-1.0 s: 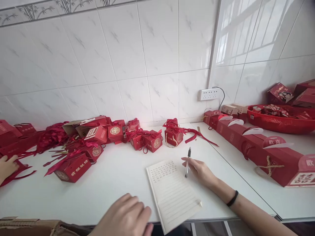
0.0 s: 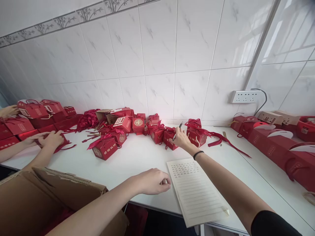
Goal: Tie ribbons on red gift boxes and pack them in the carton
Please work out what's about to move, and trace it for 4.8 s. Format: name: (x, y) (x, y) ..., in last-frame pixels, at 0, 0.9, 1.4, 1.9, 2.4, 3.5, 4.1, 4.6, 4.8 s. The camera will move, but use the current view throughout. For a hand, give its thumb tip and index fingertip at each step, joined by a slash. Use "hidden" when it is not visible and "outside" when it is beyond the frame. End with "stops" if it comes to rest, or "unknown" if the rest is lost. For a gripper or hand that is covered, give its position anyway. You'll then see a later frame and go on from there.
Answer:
red gift box with ribbon: (171, 138) (182, 169) (181, 168) (180, 166) (180, 163) (179, 162) (180, 163) (184, 159) (186, 158)
black and clear pen: (177, 132) (207, 159) (206, 152) stops
left hand: (169, 187)/(170, 191) (179, 184)/(176, 151) (177, 170)/(177, 150) (177, 169)/(177, 150) (175, 165)/(171, 146) (172, 168)/(166, 157) (169, 154)/(165, 164) (153, 151)/(150, 157) (146, 134)/(140, 140)
right hand: (171, 140)/(175, 133) (195, 169)/(198, 159) (201, 155)/(197, 153) (199, 151)/(197, 159) (189, 153)/(190, 161) (190, 155)/(195, 163) (192, 151)/(197, 159) (211, 142)/(216, 150) (229, 128)/(230, 135)

